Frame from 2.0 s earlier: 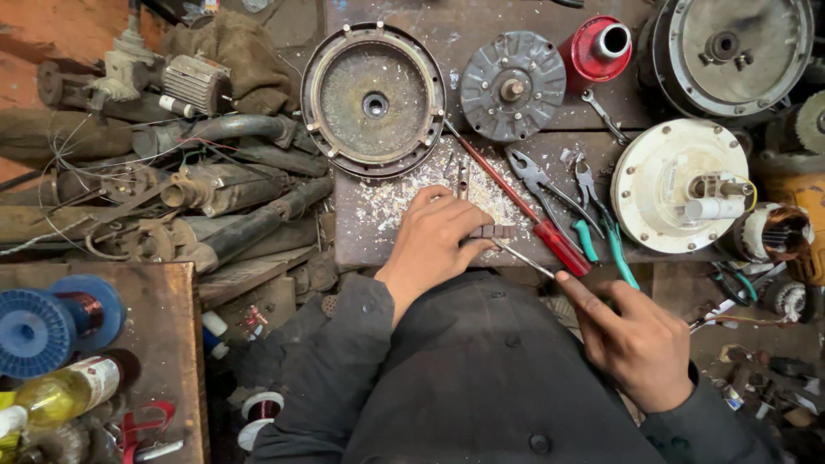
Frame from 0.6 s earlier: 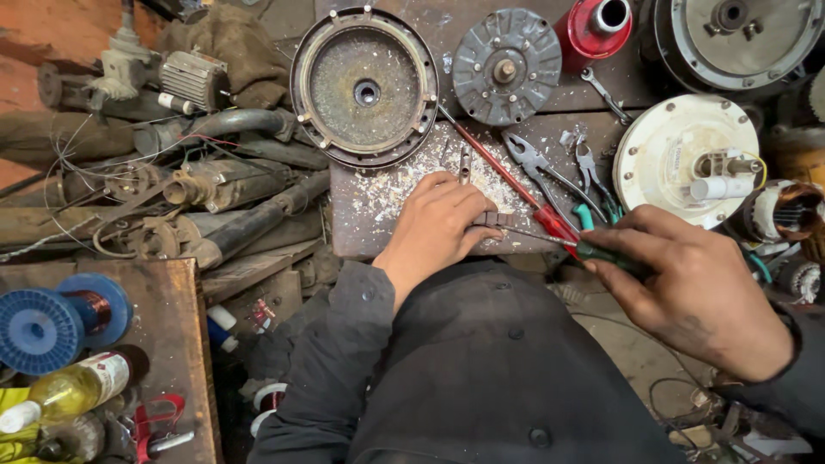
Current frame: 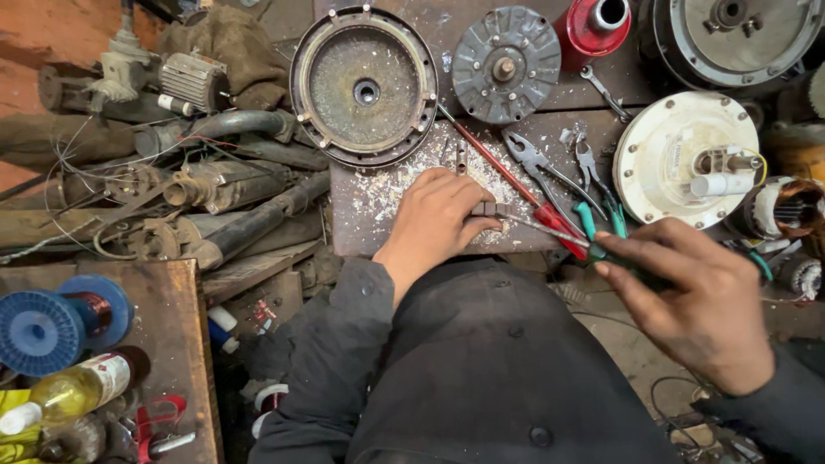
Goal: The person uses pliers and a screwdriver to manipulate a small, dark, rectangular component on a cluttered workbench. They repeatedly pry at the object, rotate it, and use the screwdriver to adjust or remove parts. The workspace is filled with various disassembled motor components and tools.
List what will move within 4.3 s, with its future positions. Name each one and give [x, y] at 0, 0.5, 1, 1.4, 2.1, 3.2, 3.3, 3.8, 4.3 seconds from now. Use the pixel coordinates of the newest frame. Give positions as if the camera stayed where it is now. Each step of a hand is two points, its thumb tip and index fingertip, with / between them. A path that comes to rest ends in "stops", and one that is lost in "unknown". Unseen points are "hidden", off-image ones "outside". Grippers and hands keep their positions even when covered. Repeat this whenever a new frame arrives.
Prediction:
green-handled screwdriver: [590, 246] [577, 264] [573, 265] [567, 271] [575, 239] [570, 247] [562, 251] [565, 254] [582, 249]
left hand: [497, 226]/[484, 200] [498, 228]/[483, 201] [496, 229]/[483, 204] [498, 227]/[483, 202] [496, 226]/[485, 201] [475, 213]/[468, 191] [481, 214]/[467, 187] [491, 222]/[476, 193] [494, 236]/[488, 209]
right hand: [605, 270]/[606, 234] [591, 289]/[589, 261] [593, 291]/[583, 263] [579, 292]/[585, 265] [590, 268]/[587, 238] [575, 262]/[586, 238] [572, 267]/[582, 241] [574, 270]/[582, 243] [604, 274]/[600, 244]

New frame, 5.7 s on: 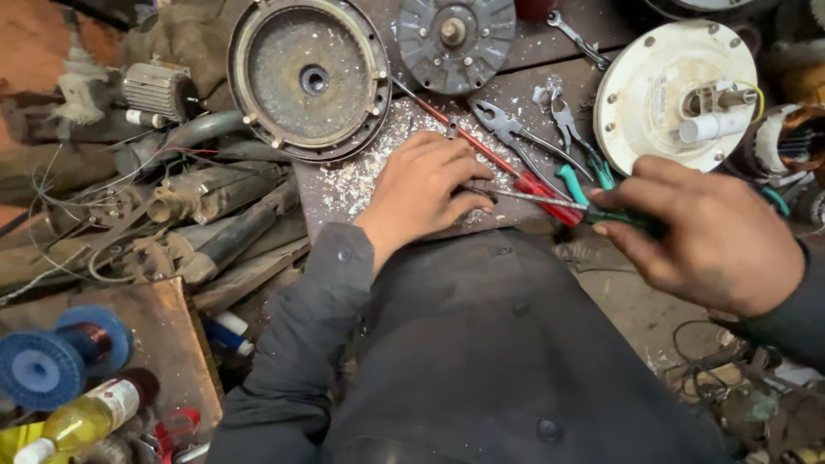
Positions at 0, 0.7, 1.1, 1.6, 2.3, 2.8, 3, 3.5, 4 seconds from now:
green-handled screwdriver: [586, 210] [598, 174] [582, 191] [546, 165] [553, 128] [522, 136] [507, 159] [534, 185] [544, 202]
dark slotted stator core with shaft: [470, 188] [455, 195] [455, 198] [431, 204] [441, 199] [441, 208] [436, 203] [439, 196] [443, 192]
left hand: [490, 207]/[483, 175] [477, 210]/[451, 182] [477, 212]/[452, 188] [459, 229]/[443, 194] [462, 224]/[445, 190] [459, 236]/[445, 195] [460, 234]/[444, 197] [461, 226]/[448, 189] [465, 221]/[450, 185]
right hand: [606, 236]/[610, 206] [603, 194]/[614, 157] [610, 216]/[628, 189] [728, 118]/[631, 136] [676, 46]/[611, 86] [646, 24]/[580, 64] [618, 68]/[579, 97] [708, 149]/[631, 163] [737, 218]/[643, 211]

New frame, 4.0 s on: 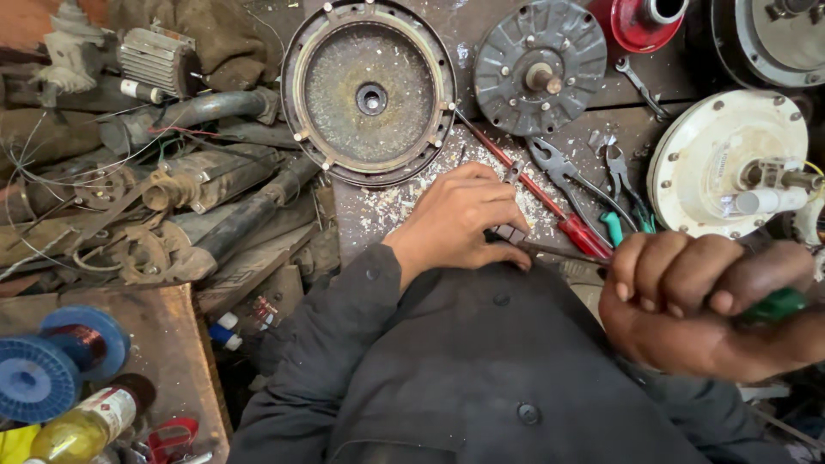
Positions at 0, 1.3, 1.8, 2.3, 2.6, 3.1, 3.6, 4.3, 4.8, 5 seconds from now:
green-handled screwdriver: [619, 266] [621, 216] [630, 209] [644, 204] [649, 203] [695, 238] [646, 222] [650, 218] [637, 217] [645, 228]
dark slotted stator core with shaft: [505, 235] [519, 215] [521, 207] stops
left hand: [526, 268]/[516, 229] [536, 228]/[549, 200] [540, 228]/[541, 193] [545, 233]/[546, 198] [544, 235]/[545, 200] [544, 235]/[542, 202] [546, 236]/[543, 202] [548, 235]/[541, 198] [542, 236]/[537, 204] [545, 234]/[540, 197]
right hand: outside/[732, 299] [774, 240]/[677, 239] [822, 198]/[721, 214] outside/[743, 210] outside/[758, 195] outside/[780, 269] outside/[760, 239] outside/[768, 217] outside/[743, 217] outside/[753, 246]

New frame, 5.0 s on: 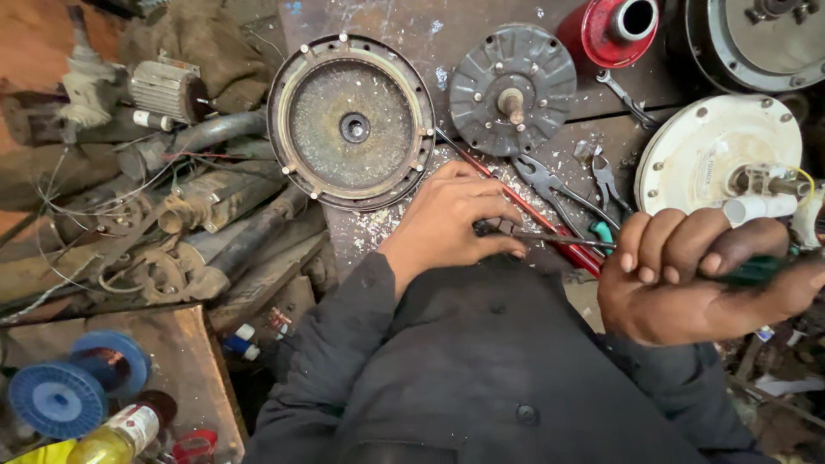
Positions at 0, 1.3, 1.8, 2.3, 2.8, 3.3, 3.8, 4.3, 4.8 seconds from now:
green-handled screwdriver: [621, 246] [496, 145] [478, 139] [472, 141] [466, 144] [470, 146] [505, 188] [575, 238] [612, 237]
dark slotted stator core with shaft: [494, 228] [491, 255] [491, 255] [491, 255] [491, 255] [491, 255] [491, 255] [491, 255] [490, 245]
large dark-handled steel pliers: [547, 187] [584, 195] [567, 243] [530, 258] [522, 245] [563, 231] [552, 211] [517, 204] [517, 204]
left hand: [521, 255]/[514, 219] [474, 169]/[476, 159] [459, 170]/[460, 161] [455, 170]/[458, 161] [451, 172]/[457, 163] [455, 175]/[456, 164] [481, 196]/[478, 186] [512, 231]/[514, 211] [505, 257]/[502, 226]
right hand: outside/[725, 268] [584, 216]/[600, 205] [568, 278]/[604, 214] [556, 295]/[540, 241] [551, 288]/[533, 232] [558, 264]/[564, 202] [549, 221]/[545, 184] [648, 279]/[614, 244] outside/[711, 258]

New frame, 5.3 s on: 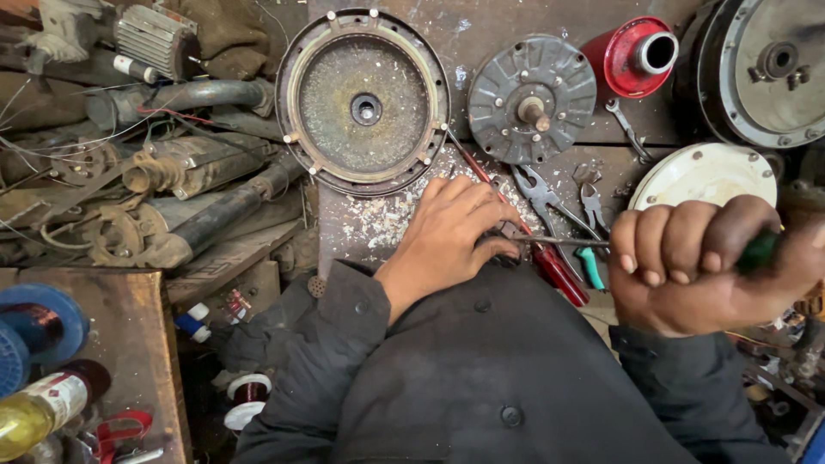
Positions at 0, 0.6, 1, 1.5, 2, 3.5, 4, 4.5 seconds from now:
green-handled screwdriver: [619, 245] [607, 227] [602, 240] [611, 238] [620, 242] [620, 265] [627, 258] [624, 251]
right hand: outside/[710, 268] outside/[711, 226] [802, 214]/[704, 263] outside/[711, 253] outside/[722, 246] [812, 275]/[702, 301] [815, 242]/[707, 274] [809, 227]/[695, 255]

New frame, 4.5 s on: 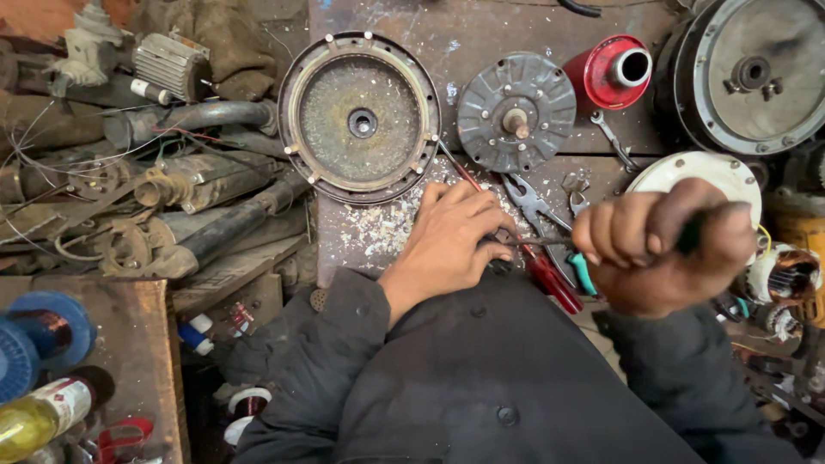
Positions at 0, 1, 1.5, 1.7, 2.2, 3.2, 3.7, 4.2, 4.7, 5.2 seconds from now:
green-handled screwdriver: [586, 240] [715, 221] [600, 215] [610, 175] [535, 183] stops
dark slotted stator core with shaft: [496, 245] [495, 249] [493, 239] [493, 242] [466, 296] [449, 246] [463, 240] [462, 236] [456, 238] [463, 228]
large dark-handled steel pliers: [532, 206] [532, 206] [532, 206] [532, 206] [532, 206] [586, 250] [510, 284] [462, 253] [471, 254] [488, 256]
left hand: [512, 257]/[510, 232] [507, 272]/[516, 226] [505, 250]/[508, 231] [507, 251]/[511, 231] [472, 316]/[479, 280] [446, 246]/[440, 219] [458, 244]/[462, 211] [461, 243]/[462, 211] [460, 247]/[464, 215] [463, 232]/[466, 201]
right hand: [756, 219]/[662, 251] outside/[740, 221] [692, 177]/[640, 204] [652, 134]/[637, 133] [555, 209]/[595, 179] [586, 286]/[600, 273] [497, 314]/[536, 283] [473, 318]/[473, 256] [473, 308]/[477, 257] [484, 296]/[511, 250]

